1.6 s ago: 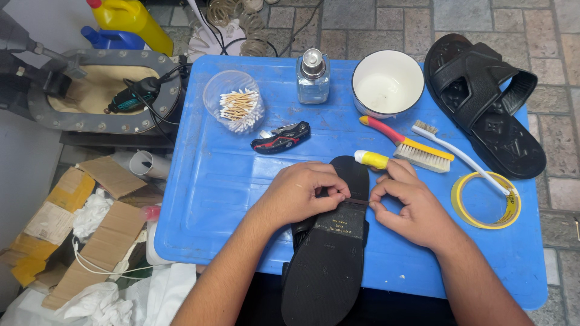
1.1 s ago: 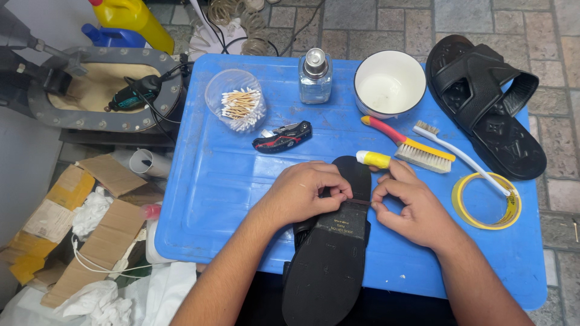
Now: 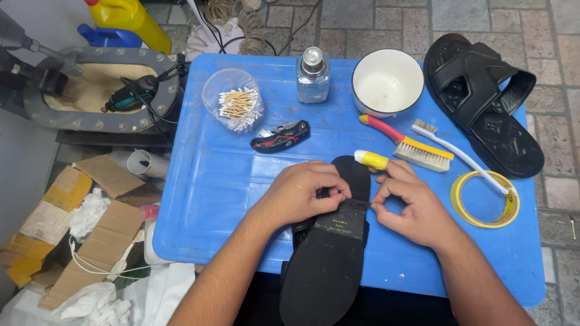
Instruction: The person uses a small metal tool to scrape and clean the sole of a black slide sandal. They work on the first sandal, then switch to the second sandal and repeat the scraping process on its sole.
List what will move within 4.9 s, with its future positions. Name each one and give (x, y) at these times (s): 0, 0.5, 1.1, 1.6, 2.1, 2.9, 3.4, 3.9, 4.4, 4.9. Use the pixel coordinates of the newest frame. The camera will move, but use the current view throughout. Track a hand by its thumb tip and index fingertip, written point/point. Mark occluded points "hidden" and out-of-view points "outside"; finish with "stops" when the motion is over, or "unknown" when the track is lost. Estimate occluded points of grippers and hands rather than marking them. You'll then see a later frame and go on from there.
thin flat metal scraping tool: (358, 202) (356, 202) (363, 181) (367, 171) (367, 171) (364, 195) stops
black slide sandal: (330, 242) (330, 241) (328, 239) (328, 242) (329, 241) (339, 228) (339, 227) (336, 229) stops
left hand: (338, 201)/(345, 196) (336, 201)/(344, 196) (336, 196)/(317, 185) (329, 201)/(320, 190) (337, 230)/(338, 213) (349, 197)/(356, 189) (344, 196)/(355, 191) (343, 196)/(354, 191) stops
right hand: (374, 211)/(378, 204) (373, 210)/(376, 205) (382, 191)/(383, 188) (385, 181)/(388, 181) (386, 183)/(386, 183) (380, 203)/(382, 196) (380, 203)/(383, 196) (380, 203)/(381, 195) stops

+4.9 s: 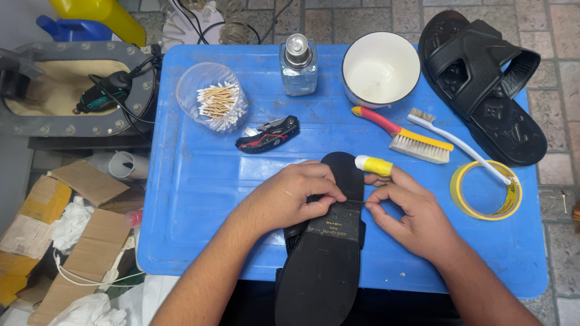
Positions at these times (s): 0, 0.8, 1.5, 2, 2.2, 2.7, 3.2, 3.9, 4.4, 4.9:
thin flat metal scraping tool: (353, 201) (352, 201) (353, 201) (354, 201) (353, 202) (353, 194) (357, 185) (357, 180) stops
left hand: (332, 205)/(340, 199) (332, 203)/(339, 200) (331, 203)/(339, 199) (332, 203)/(339, 200) (331, 203)/(338, 200) (317, 182)/(321, 175) (358, 210)/(316, 168) (317, 200)/(299, 199) (280, 193)/(280, 184) (351, 246)/(360, 207)
right hand: (369, 209)/(369, 199) (369, 210)/(370, 203) (371, 209)/(371, 201) (370, 209)/(372, 200) (369, 209)/(370, 201) (375, 201)/(377, 198) (378, 193)/(377, 192) stops

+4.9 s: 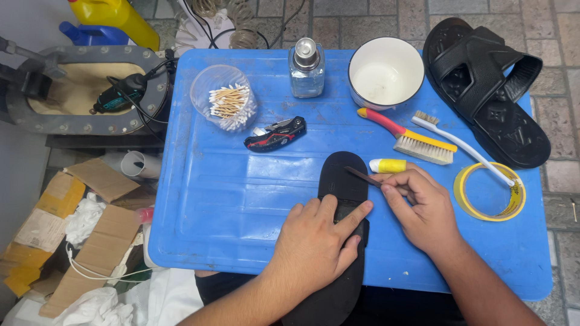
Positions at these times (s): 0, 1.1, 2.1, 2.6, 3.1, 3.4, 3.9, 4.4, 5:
thin flat metal scraping tool: (364, 177) (352, 197) stops
left hand: (357, 242)/(367, 203) (330, 202)/(337, 193) stops
right hand: (386, 188)/(383, 185) (369, 203)/(373, 195) (368, 205)/(372, 197) stops

